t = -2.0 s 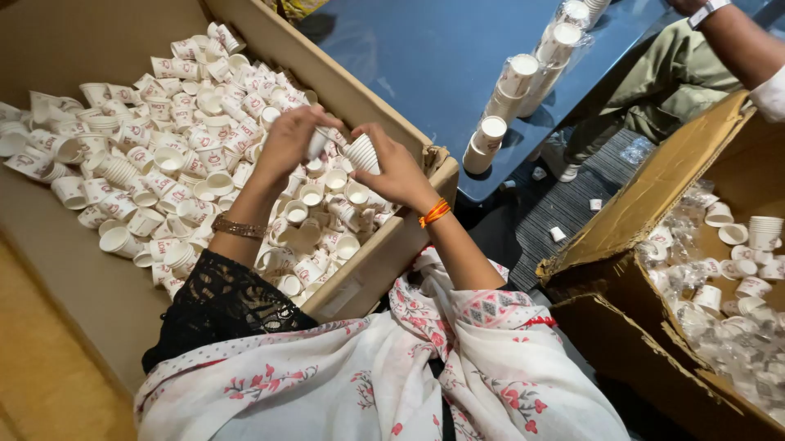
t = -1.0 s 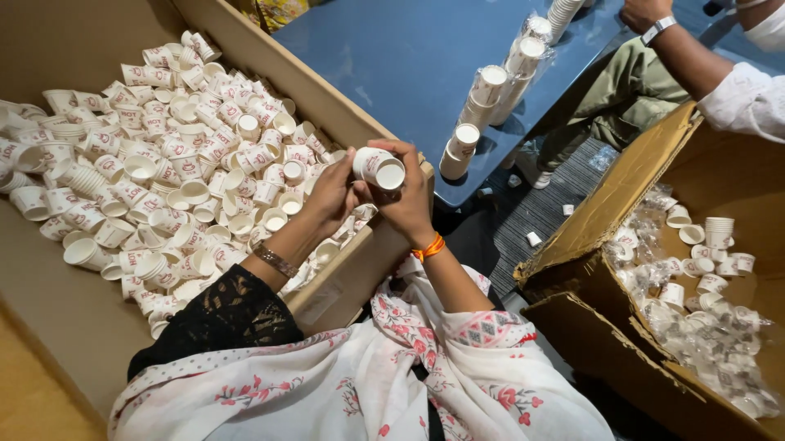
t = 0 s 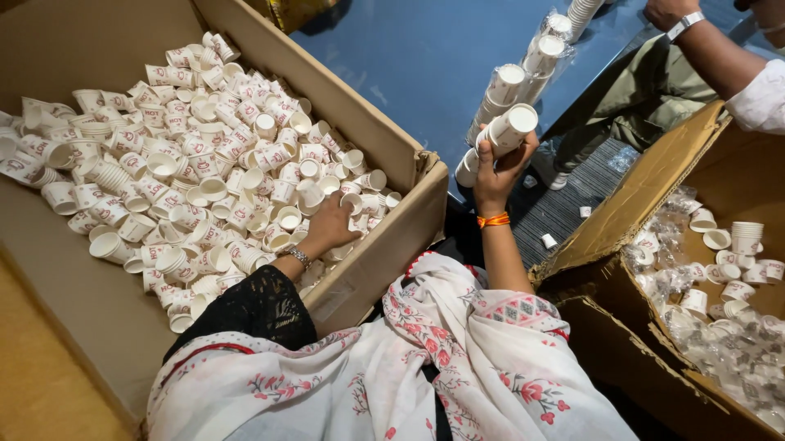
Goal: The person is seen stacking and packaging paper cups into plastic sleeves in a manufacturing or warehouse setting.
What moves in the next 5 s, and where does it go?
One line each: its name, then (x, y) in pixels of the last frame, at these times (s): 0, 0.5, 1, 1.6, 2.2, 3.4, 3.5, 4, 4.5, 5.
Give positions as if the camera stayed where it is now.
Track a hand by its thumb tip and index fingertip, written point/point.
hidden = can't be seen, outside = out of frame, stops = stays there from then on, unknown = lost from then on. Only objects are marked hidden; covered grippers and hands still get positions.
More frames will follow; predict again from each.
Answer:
tall stack of paper cups: (507, 130) (487, 138) (486, 149) stops
clear plastic sleeve: hidden hidden hidden hidden hidden (627, 281) (659, 256) (540, 235) (522, 216) (506, 211)
handful of paper cups: hidden (347, 202) (378, 170) hidden hidden hidden hidden hidden hidden hidden
left hand: (359, 234)/(349, 204) (345, 224)/(345, 206) (376, 182)/(380, 169) (358, 190)/(348, 158) (615, 261)/(618, 236) (541, 301)/(564, 285) (543, 264)/(561, 250) (544, 205)/(562, 157) (502, 191)/(504, 177) (481, 131)/(481, 132)
right hand: (482, 142)/(518, 122) (471, 159)/(505, 137) (416, 183)/(433, 146) (385, 206)/(386, 199) (720, 232)/(731, 216) (636, 286)/(636, 279) (672, 258)/(669, 253) (549, 215)/(573, 161) (535, 179)/(559, 146) (536, 149)/(549, 128)

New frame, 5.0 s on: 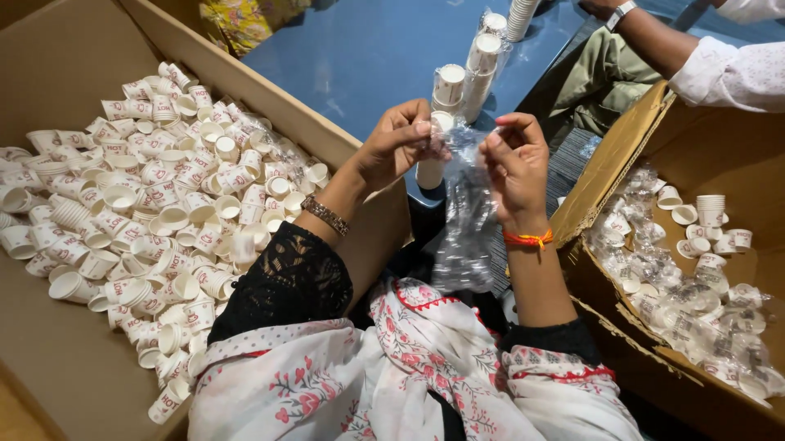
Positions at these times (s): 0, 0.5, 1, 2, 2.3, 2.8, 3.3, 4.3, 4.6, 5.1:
tall stack of paper cups: (433, 153) (433, 153) (435, 158) (452, 225) (465, 259) (470, 269) (490, 248) (467, 262) (462, 265) (458, 258)
clear plastic sleeve: (466, 202) (482, 118) (452, 131) (450, 239) (459, 280) (465, 289) (486, 262) (458, 272) (452, 276) (451, 263)
left hand: (431, 127)/(432, 129) (417, 121)/(426, 116) (414, 151)/(415, 133) (442, 159)/(444, 161) (452, 202)/(449, 206) (445, 216)/(448, 222) (472, 252)/(476, 229) (460, 220)/(454, 218) (459, 214)/(452, 216) (465, 220)/(456, 220)
right hand: (486, 140)/(497, 119) (468, 127)/(481, 106) (454, 162)/(455, 153) (496, 182)/(485, 165) (493, 215)/(489, 209) (494, 216)/(491, 212) (497, 221)/(491, 217) (484, 245)/(469, 229) (476, 261)/(456, 230) (475, 251)/(460, 251)

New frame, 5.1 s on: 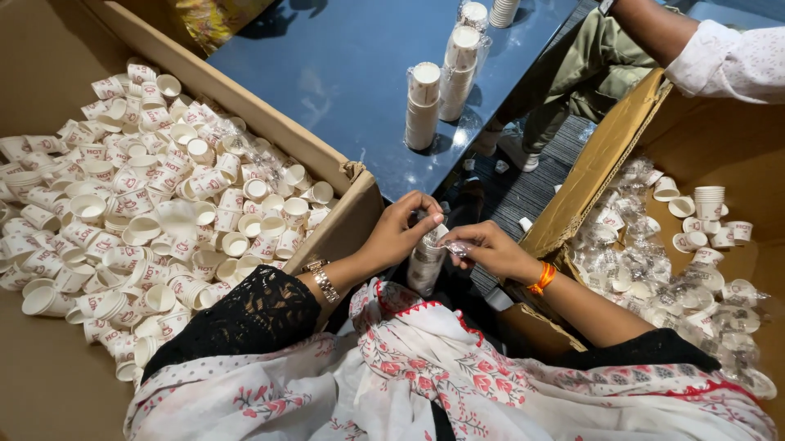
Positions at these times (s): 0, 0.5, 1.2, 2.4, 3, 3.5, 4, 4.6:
tall stack of paper cups: (427, 260) (441, 252) (436, 256) (442, 246) (453, 235) (434, 114) (444, 84) (444, 84)
clear plastic sleeve: (429, 260) (444, 248) (436, 256) (442, 250) (459, 243) (434, 114) (444, 84) (444, 84)
left hand: (441, 216)/(434, 215) (440, 221)/(437, 217) (432, 245)/(438, 230) (434, 253)/(437, 233) (431, 192)/(431, 198) (427, 187)/(415, 168) (439, 198)/(428, 176) (433, 234)/(435, 215)
right hand: (455, 246)/(440, 246) (457, 231)/(447, 231) (449, 244)/(458, 235) (449, 258)/(436, 246) (455, 247)/(438, 216) (415, 136)/(436, 113) (462, 144)/(480, 106) (566, 264)/(562, 237)

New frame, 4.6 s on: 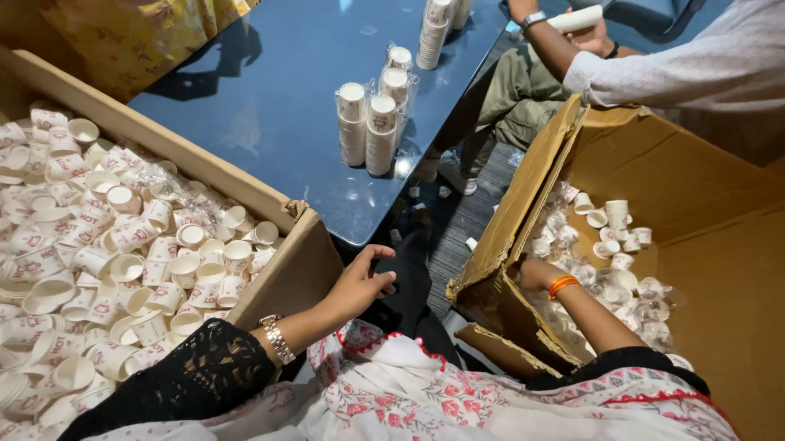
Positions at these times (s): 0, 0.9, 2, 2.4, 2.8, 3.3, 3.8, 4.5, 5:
short stack of paper cups: hidden hidden (469, 276) (429, 279) (435, 231) (420, 282) (403, 276) (410, 291) (408, 284)
left hand: (391, 276)/(390, 256) (400, 278)/(401, 259) (403, 261)/(401, 227) (403, 262)/(403, 255) (386, 250)/(390, 233) (418, 287)/(422, 253) (407, 269)/(410, 247) (417, 307)/(420, 268) (417, 292)/(398, 264)
right hand: (518, 284)/(511, 258) (520, 281)/(522, 275) (530, 299)/(476, 262) (477, 295)/(426, 273) (486, 253)/(434, 227) (463, 298)/(417, 274) (441, 282)/(422, 264) (420, 274)/(407, 258) (418, 280)/(398, 255)

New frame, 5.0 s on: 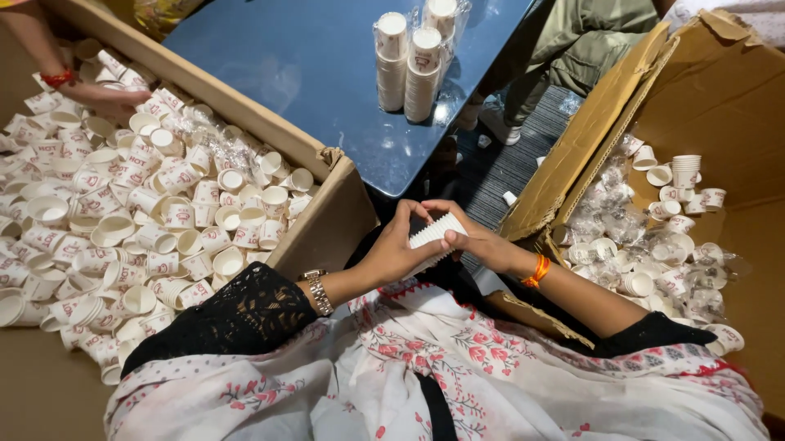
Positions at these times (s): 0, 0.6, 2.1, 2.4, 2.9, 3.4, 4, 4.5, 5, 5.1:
short stack of paper cups: (435, 239) (365, 197) (262, 170) (265, 168) (275, 183) (271, 174) (274, 181) (263, 173) stops
white printed paper cup: hidden hidden hidden (220, 183) (255, 186) hidden hidden hidden hidden hidden
left hand: (444, 247)/(426, 217) (301, 176)/(289, 160) (288, 222)/(266, 213) (225, 192)/(218, 194) (271, 202)/(247, 175) (281, 183)/(250, 143) (259, 162)/(267, 152) (308, 231)/(286, 198) (305, 236)/(296, 209) (301, 240)/(291, 212)
right hand: (446, 235)/(426, 208) (343, 220)/(352, 174) (263, 202)/(257, 158) (273, 195)/(263, 154) (286, 197)/(260, 169) (285, 193)/(270, 158) (279, 205)/(268, 167) (275, 200)/(262, 157) stops

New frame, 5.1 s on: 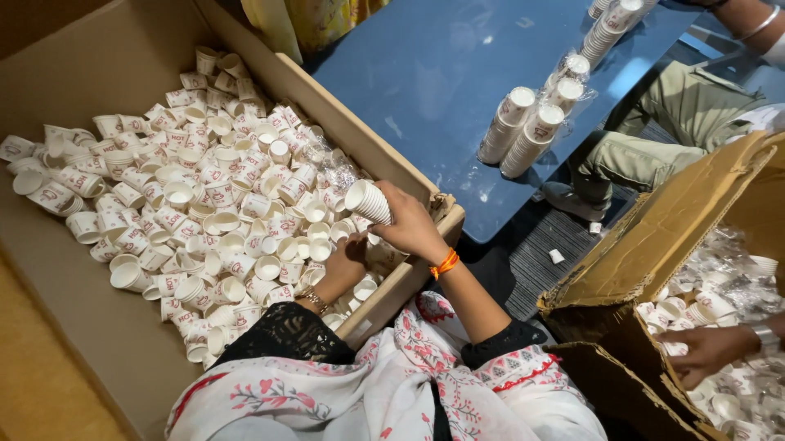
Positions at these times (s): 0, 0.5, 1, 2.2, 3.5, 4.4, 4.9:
handful of paper cups: hidden hidden hidden (314, 192) (332, 188) (288, 150) (332, 181)
left hand: (365, 263)/(362, 235) (371, 293)/(364, 279) (360, 284)/(360, 280) (330, 212)/(328, 177) (341, 208)/(345, 177) (308, 158)/(290, 132) (350, 184)/(336, 161)

